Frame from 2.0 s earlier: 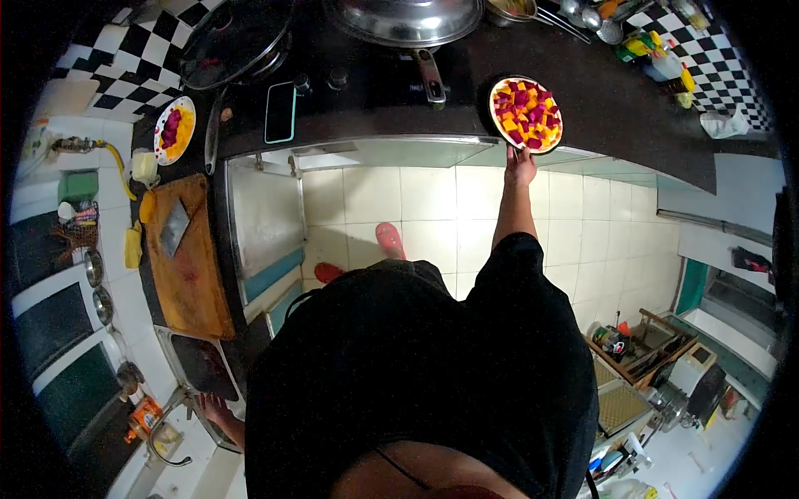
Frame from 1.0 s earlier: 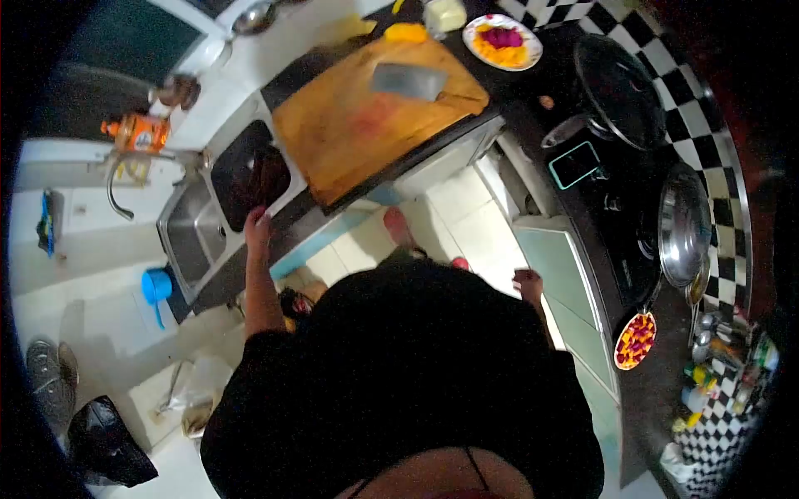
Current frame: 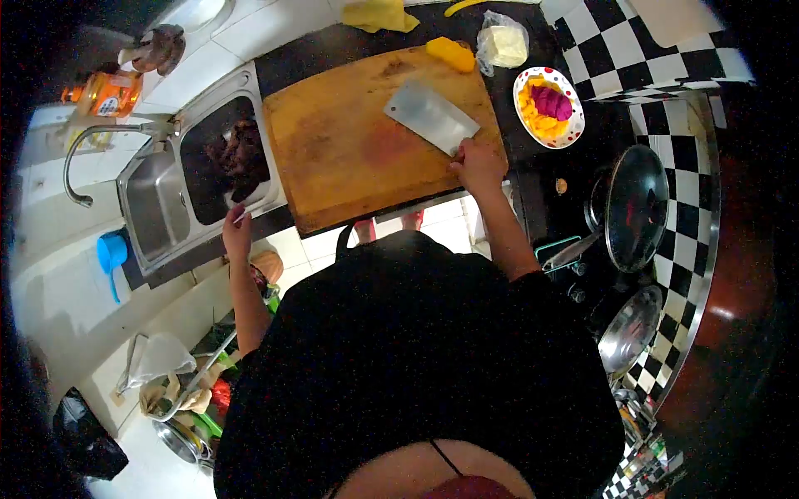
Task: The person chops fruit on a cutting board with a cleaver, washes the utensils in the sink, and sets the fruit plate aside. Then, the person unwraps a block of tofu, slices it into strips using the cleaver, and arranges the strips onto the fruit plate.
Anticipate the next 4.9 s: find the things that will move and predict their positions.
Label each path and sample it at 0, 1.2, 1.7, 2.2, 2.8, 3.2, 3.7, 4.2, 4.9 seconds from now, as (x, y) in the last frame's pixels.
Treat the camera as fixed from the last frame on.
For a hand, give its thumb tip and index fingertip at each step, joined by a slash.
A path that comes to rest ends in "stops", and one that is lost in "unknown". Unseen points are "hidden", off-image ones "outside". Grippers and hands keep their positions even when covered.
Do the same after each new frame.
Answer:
peeled mango piece: (451, 55) (444, 49) (437, 49) (409, 63) (417, 63) (443, 58) stops
pale yellow tofu block: (506, 46) (506, 46) (506, 46) (506, 46) (506, 46) (506, 46) (497, 38) (516, 24) (294, 99)
clear plastic bag: (501, 40) (501, 40) (501, 40) (501, 40) (501, 40) (501, 40) (497, 35) (513, 25) (297, 101)
left hand: (249, 213)/(242, 204) (304, 157)/(292, 125) (302, 156)/(293, 126) (301, 154)/(294, 127) (308, 152)/(293, 121) (306, 149)/(292, 123) (306, 152)/(294, 120) (303, 158)/(294, 124) (278, 181)/(263, 156)
right hand: (459, 163)/(468, 154) (449, 62)/(459, 42) (437, 59)/(453, 38) (418, 60)/(418, 48) (428, 70)/(428, 53) (440, 58)/(451, 49) (485, 49)/(520, 26) (505, 27)/(535, 21) (287, 117)/(308, 76)

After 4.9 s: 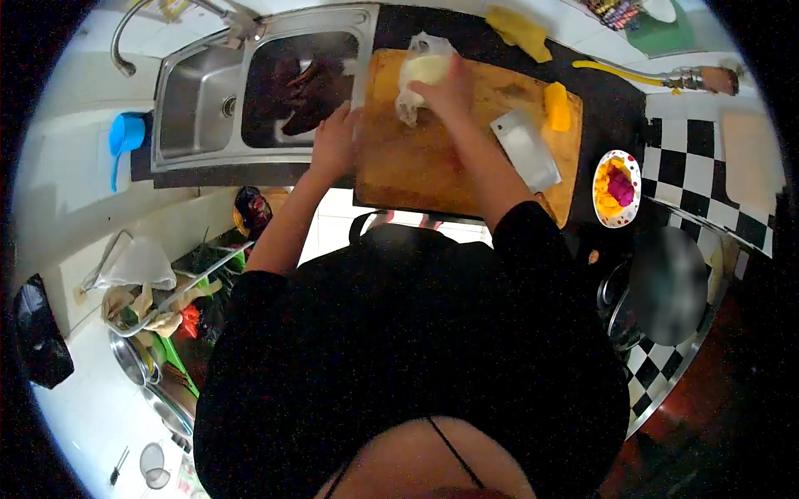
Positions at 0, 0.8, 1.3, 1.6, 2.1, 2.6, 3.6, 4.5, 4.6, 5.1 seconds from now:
pale yellow tofu block: (428, 71) (428, 83) (433, 83) (425, 75) (436, 79) (422, 78) (429, 82) (433, 94) (430, 90) (364, 62)
clear plastic bag: (422, 72) (417, 81) (419, 79) (413, 71) (429, 75) (421, 86) (434, 86) (435, 95) (435, 96) (446, 82)
left hand: (362, 139)/(359, 107) (414, 101)/(404, 62) (448, 71)/(437, 50) (392, 37)/(389, 37) (445, 83)/(447, 49) (394, 89)/(407, 78) (408, 98)/(431, 59) (419, 103)/(454, 79) (418, 100)/(448, 74) (355, 57)/(372, 54)
right hand: (410, 84)/(448, 56) (525, 222)/(532, 218) (526, 225)/(531, 219) (527, 217)/(532, 211) (499, 194)/(505, 187) (440, 96)/(444, 86) (463, 97)/(474, 80) (457, 97)/(459, 86) (458, 97)/(465, 84) (504, 75)/(504, 59)

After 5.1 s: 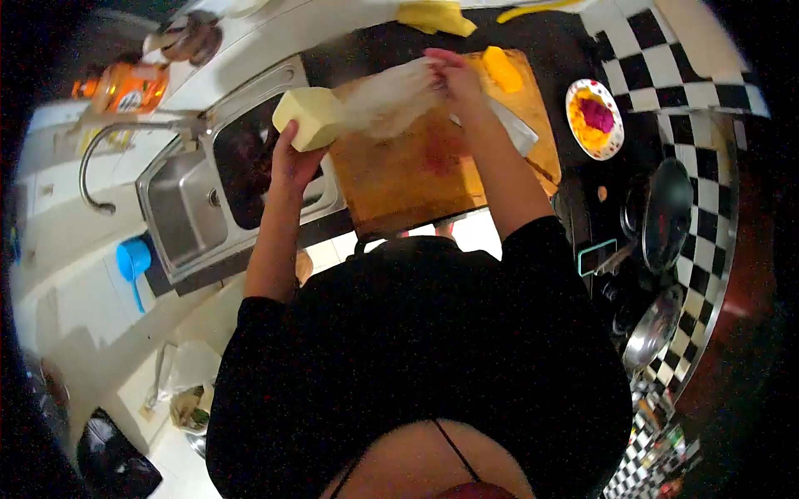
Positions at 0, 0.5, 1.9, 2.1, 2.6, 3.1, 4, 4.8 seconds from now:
round dark-rimmed plate of diced fruit: (603, 377) (603, 377) (603, 377) (603, 377) (603, 377) (603, 377) (603, 377) (555, 338)
cleaver with wooden handle: (514, 130) (514, 130) (514, 130) (514, 130) (493, 126) (364, 6) stops
pale yellow tofu block: (307, 117) (300, 154) (370, 126) (376, 129) (368, 121) (356, 114) (259, 36) (264, 34)
clear plastic bag: (390, 99) (407, 38) (333, 59) stops
left hand: (294, 122)/(310, 109) (291, 157)/(286, 142) (309, 81)/(295, 71) (364, 133)/(375, 95) (370, 135)/(367, 97) (369, 129)/(342, 85) (263, 49)/(262, 25) (341, 86)/(347, 55)
right hand: (436, 68)/(429, 53) (435, 16)/(432, 11) (471, 78)/(472, 66) (511, 146)/(518, 130) (528, 178)/(531, 159) (531, 175)/(544, 163) (499, 305)/(494, 302) (514, 317)/(508, 322)

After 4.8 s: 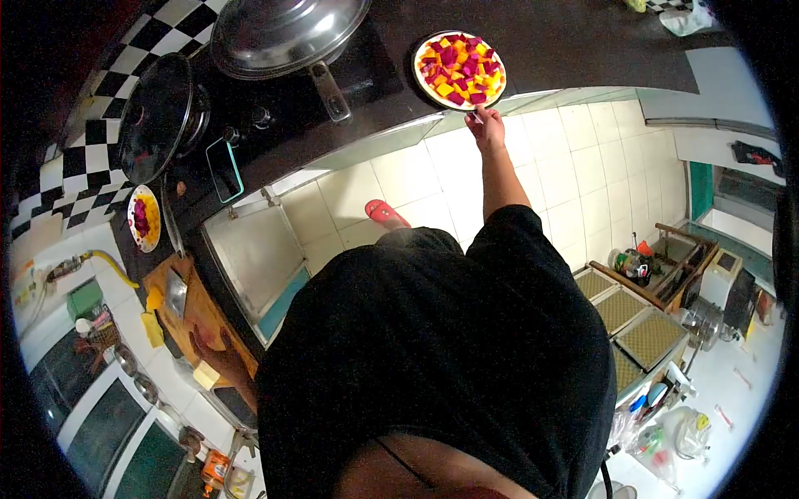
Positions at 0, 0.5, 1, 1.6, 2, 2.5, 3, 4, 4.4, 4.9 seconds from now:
round dark-rimmed plate of diced fruit: (459, 70) (461, 77) (457, 94) (283, 197) (128, 333) (185, 232) (181, 259) (186, 260) (192, 246) (192, 248)
pale yellow tofu block: (206, 374) (206, 374) (206, 374) (206, 374) (206, 374) (206, 374) (206, 374) (206, 374) (206, 374) (262, 283)
left hand: (220, 328)/(195, 326) (223, 325)/(199, 320) (221, 321)/(196, 315) (210, 355)/(184, 347) (269, 439)/(235, 438) (346, 362)/(320, 372) (378, 340)/(358, 357) (353, 345)/(331, 355) (305, 330)/(280, 341) (256, 290)/(222, 312)
right hand: (479, 105)/(485, 112) (477, 114)/(484, 117) (481, 124)/(485, 128) (455, 165)/(461, 158) (371, 144)/(383, 129) (253, 164)/(253, 157) (212, 214)/(211, 207) (213, 219)/(213, 209) (221, 214)/(224, 209) (220, 217)/(220, 213)

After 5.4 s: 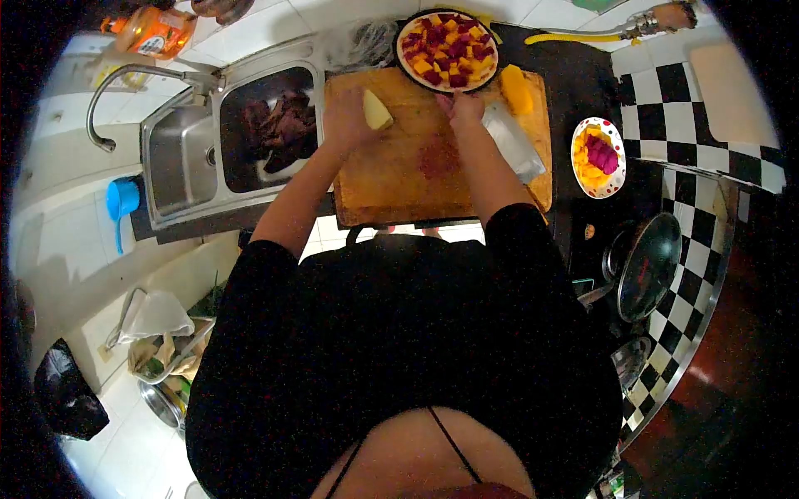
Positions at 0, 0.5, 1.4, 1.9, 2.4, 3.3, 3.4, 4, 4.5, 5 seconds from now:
cleaver with wooden handle: (513, 142) (513, 142) (445, 139) (392, 140) (390, 137) (383, 121) (379, 122) (394, 114) (444, 115) (412, 126)
pale yellow tofu block: (372, 110) (378, 132) (373, 158) (373, 155) (371, 154) (368, 152) (366, 152) (371, 154) (381, 164) (373, 148)
left hand: (387, 128)/(361, 87) (391, 152)/(365, 111) (382, 157)/(367, 144) (382, 155)/(367, 138) (381, 155)/(364, 136) (382, 155)/(363, 133) (377, 156)/(361, 134) (381, 156)/(364, 136) (374, 158)/(402, 133) (391, 159)/(357, 132)
right hand: (459, 89)/(468, 86) (481, 142)/(493, 135) (477, 185)/(481, 169) (435, 181)/(435, 163) (431, 172)/(436, 158) (424, 153)/(429, 145) (422, 154)/(427, 146) (427, 152)/(436, 140) (466, 154)/(477, 130) (440, 166)/(450, 150)

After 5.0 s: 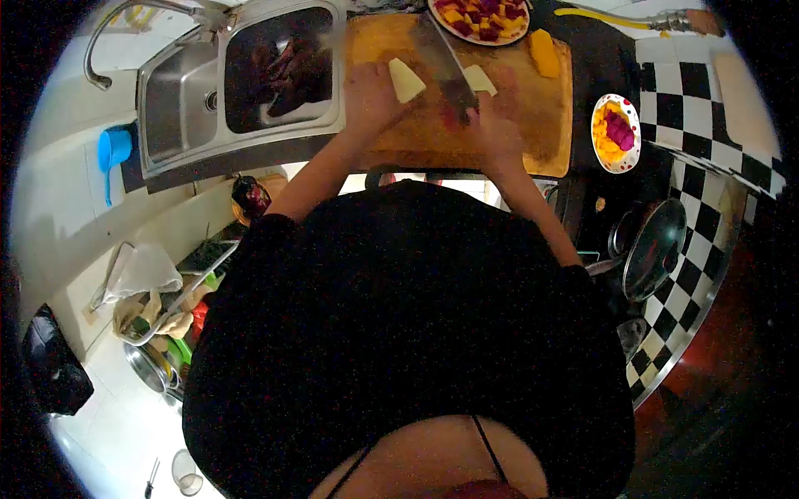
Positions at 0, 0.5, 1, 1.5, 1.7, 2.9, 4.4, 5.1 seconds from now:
cleaver with wooden handle: (446, 65) (414, 63) (409, 63) (405, 57) (403, 59) (465, 60) (393, 61) (429, 45)
left hand: (417, 99)/(382, 68) (402, 105)/(375, 70) (401, 104)/(371, 67) (396, 104)/(374, 71) (397, 106)/(374, 68) stops
right hand: (469, 110)/(480, 96) (451, 104)/(456, 93) (447, 106)/(455, 92) (439, 97)/(446, 82) (432, 97)/(438, 86) (484, 98)/(498, 83) (430, 98)/(436, 89) (453, 81)/(467, 63)

